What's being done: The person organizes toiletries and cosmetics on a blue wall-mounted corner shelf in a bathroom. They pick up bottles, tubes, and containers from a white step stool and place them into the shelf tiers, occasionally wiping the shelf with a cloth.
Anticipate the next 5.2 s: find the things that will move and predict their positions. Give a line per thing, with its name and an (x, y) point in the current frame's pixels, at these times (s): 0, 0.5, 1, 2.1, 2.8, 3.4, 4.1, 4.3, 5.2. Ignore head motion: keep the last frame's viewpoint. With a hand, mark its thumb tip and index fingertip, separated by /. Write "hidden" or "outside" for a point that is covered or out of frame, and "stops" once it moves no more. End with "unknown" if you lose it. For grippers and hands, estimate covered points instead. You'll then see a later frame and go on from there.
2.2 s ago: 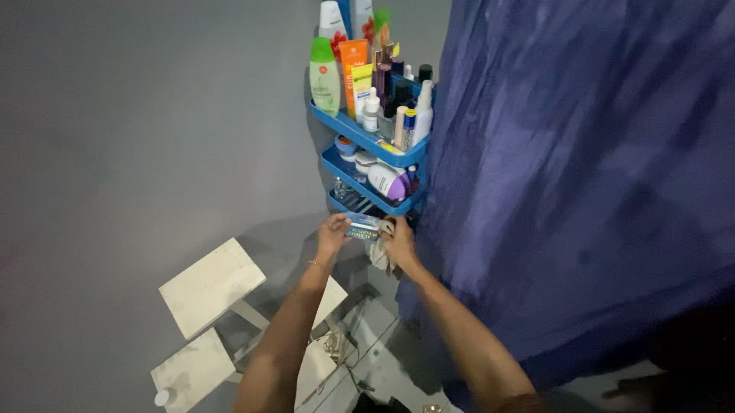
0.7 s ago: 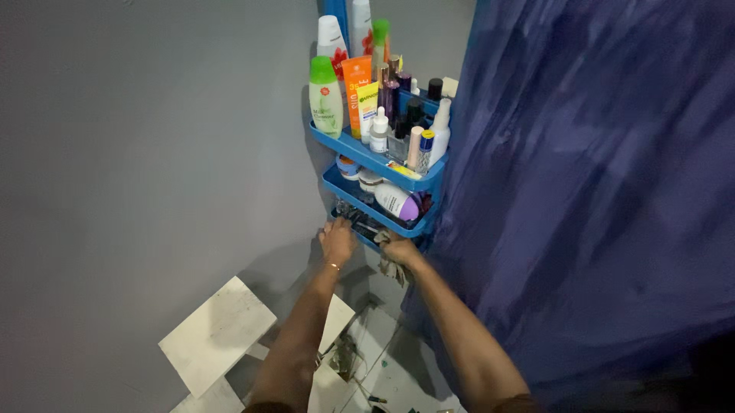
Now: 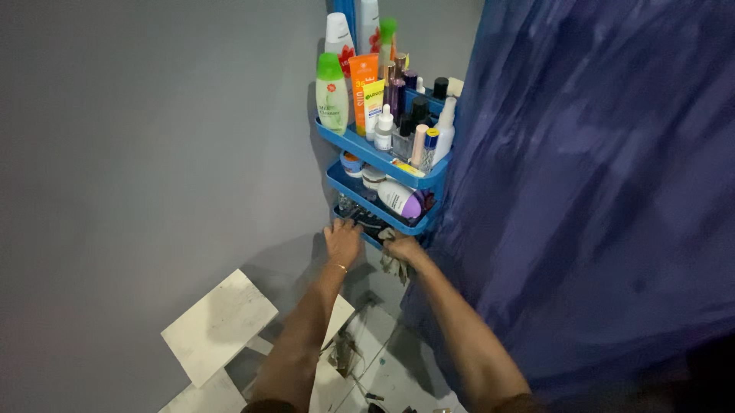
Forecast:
beige wiping cloth: (393, 259) (396, 257) (396, 254) (386, 265) (385, 267) (395, 256) (403, 266) (409, 261) (407, 247)
small pink patterned box: hidden hidden hidden (363, 227) (370, 225) (373, 236) (385, 238) (398, 236) (395, 240)
left hand: (355, 235)/(359, 230) (357, 234)/(360, 229) (355, 242)/(357, 231) (355, 223)/(358, 224) (366, 227)/(361, 232) (348, 187)/(345, 171) (349, 211)/(350, 208) (363, 231)/(364, 224) (380, 251)/(377, 239)
right hand: (381, 240)/(391, 221) (388, 238)/(386, 237) (400, 250)/(395, 234) (391, 271)/(384, 255) (383, 237)/(388, 232) (391, 250)/(392, 235) (398, 246)/(402, 238) (411, 244)/(415, 233) (408, 249)/(412, 235)

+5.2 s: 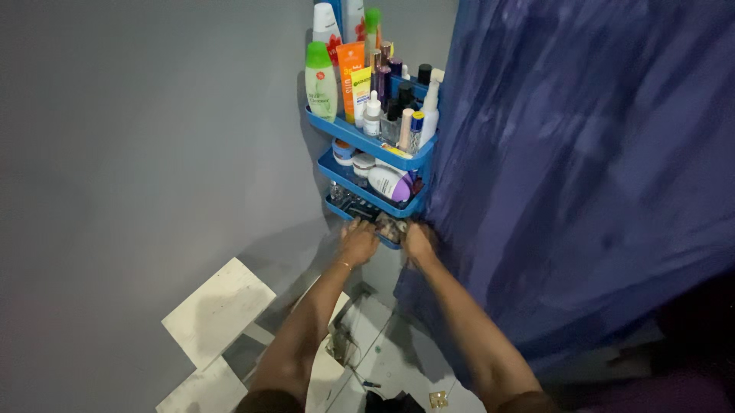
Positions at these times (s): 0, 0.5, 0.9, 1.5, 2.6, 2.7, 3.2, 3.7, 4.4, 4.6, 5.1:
beige wiping cloth: (402, 235) (400, 237) (375, 235) (347, 187) (341, 210) (340, 215) (383, 240) (415, 267) (414, 266) (398, 243) (360, 220)
blue jar with orange label: (343, 150) (343, 150) (343, 150) (342, 152) (324, 159) (320, 170) (364, 221) (394, 223) (394, 227) stops
left hand: (375, 239)/(372, 228) (375, 239)/(373, 232) (366, 235)/(362, 223) (348, 163)/(332, 152) (336, 163)/(314, 150) (334, 172)/(312, 161) (373, 225)/(356, 209) (398, 231)/(382, 216) (399, 234)/(379, 217) (389, 229)/(372, 217) (340, 180)/(328, 173)
right hand: (403, 236)/(406, 223) (404, 239)/(405, 238) (380, 242)/(380, 230) (350, 194)/(350, 164) (345, 216)/(338, 192) (348, 223)/(341, 199) (378, 239)/(383, 207) (410, 249)/(405, 220) (408, 248)/(403, 220) (403, 247)/(399, 226) (367, 224)/(360, 207)

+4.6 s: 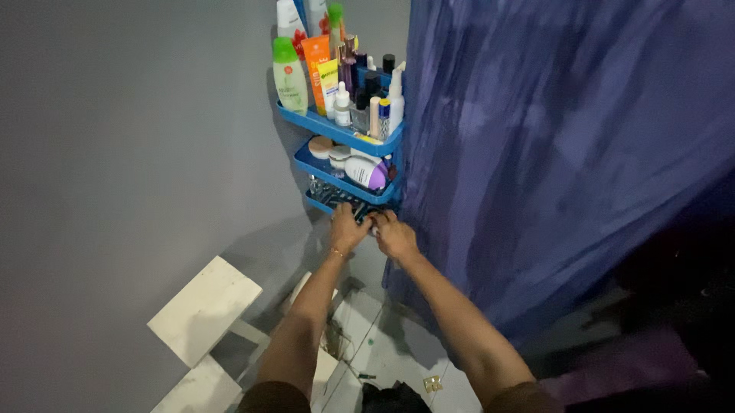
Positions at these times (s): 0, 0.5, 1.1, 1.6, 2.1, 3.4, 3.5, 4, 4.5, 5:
beige wiping cloth: (377, 233) (337, 212) (345, 191) (343, 186) (341, 183) (345, 181) (344, 181) (346, 186) stops
round jar with tan lid: (320, 146) (320, 146) (320, 146) (320, 146) (320, 146) (320, 146) (320, 146) (320, 146) (320, 146) (309, 161)
left hand: (368, 220)/(351, 210) (315, 175)/(303, 169) (320, 163)/(297, 146) (316, 162)/(304, 150) (319, 162)/(307, 154) (320, 165)/(300, 151) (320, 164)/(301, 151) (315, 165)/(306, 154) (294, 160)/(290, 146) (298, 162)/(299, 153)
right hand: (382, 236)/(376, 216) (344, 215)/(336, 199) (331, 168)/(339, 155) (325, 157)/(326, 149) (320, 156)/(326, 139) (324, 154)/(332, 137) (324, 154)/(333, 136) (328, 160)/(335, 149) (323, 161)/(329, 150) (319, 161)/(321, 140)

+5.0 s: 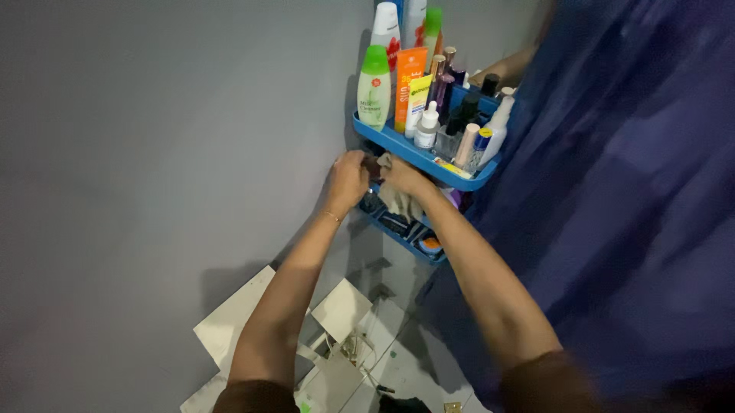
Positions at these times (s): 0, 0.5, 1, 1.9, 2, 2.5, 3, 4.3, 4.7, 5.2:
beige wiping cloth: (399, 198) (388, 231) (403, 225) (435, 229) (435, 228) (435, 224) (422, 231) (414, 260) (416, 254) (412, 253)
white bottle with purple cap: (451, 197) (451, 197) (451, 197) (430, 196) (430, 196) (429, 193) (410, 208) (379, 226) (392, 224) (396, 226)
white oval bottle: hidden hidden hidden hidden hidden (411, 171) (402, 171) (401, 220) hidden hidden
left hand: (361, 168)/(364, 159) (394, 186)/(401, 166) (397, 193)/(404, 166) (403, 200)/(404, 176) (406, 202)/(407, 178) (401, 193)/(397, 165) (398, 189)/(396, 165) (373, 216)/(371, 210) (384, 212)/(377, 203) (387, 216)/(386, 203)
right hand: (379, 169)/(384, 147) (397, 236)/(393, 219) (409, 239)/(405, 215) (423, 212)/(429, 186) (422, 211)/(428, 185) (420, 203)/(430, 174) (401, 206)/(416, 167) (406, 234)/(413, 228) (412, 226)/(411, 217) (409, 222)/(405, 211)

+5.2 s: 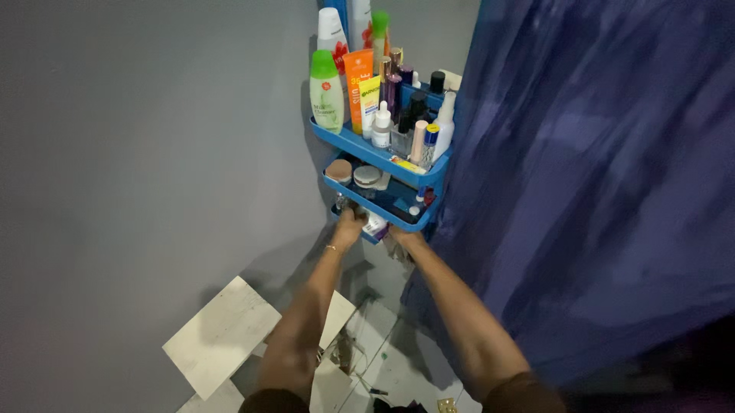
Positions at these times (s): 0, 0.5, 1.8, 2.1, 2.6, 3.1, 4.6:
beige wiping cloth: (396, 248) (397, 249) (409, 241) (419, 218) (417, 211) (407, 222) (413, 218)
round white compact: (367, 176) (367, 176) (367, 176) hidden hidden hidden (399, 187)
left hand: (368, 214)/(365, 201) (364, 227)/(361, 227) (364, 186)/(360, 185) (377, 181)/(372, 163) (373, 184)/(366, 160) (377, 183)/(369, 156) (407, 197)/(396, 169)
right hand: (390, 217)/(385, 206) (390, 211)/(385, 204) (394, 219)/(397, 201) (419, 197)/(423, 171) (412, 184)/(412, 177) (405, 202)/(397, 177) (412, 194)/(409, 167)

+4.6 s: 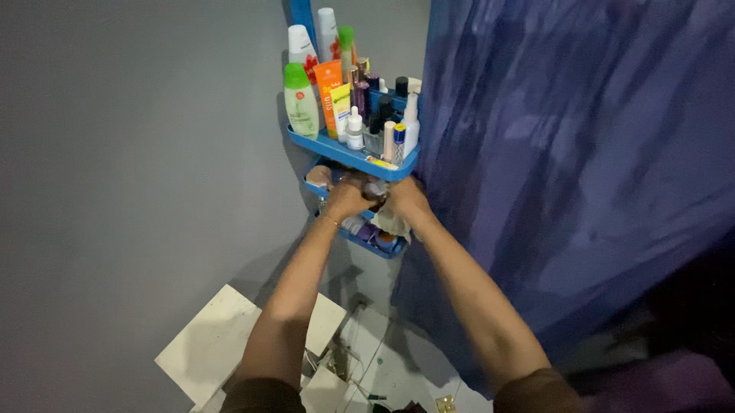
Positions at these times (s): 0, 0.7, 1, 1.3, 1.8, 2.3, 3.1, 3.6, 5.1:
beige wiping cloth: (390, 220) (392, 221) (386, 222) (385, 221) (384, 224) (380, 227) (332, 221) (270, 248) (263, 185)
left hand: (384, 201)/(372, 176) (345, 183)/(330, 170) (322, 175)/(324, 175) (319, 170)/(314, 173) (322, 186)/(322, 178) (321, 185)/(317, 183) (308, 188)/(328, 199) (259, 230)/(264, 227) (239, 251)/(237, 228)
right hand: (388, 197)/(383, 172) (386, 194)/(376, 184) (370, 191)/(369, 188) (374, 194)/(373, 192) (367, 190)/(369, 191) (362, 199)/(354, 197) (333, 183)/(338, 174) (281, 243)/(276, 217) (265, 200)/(273, 193)

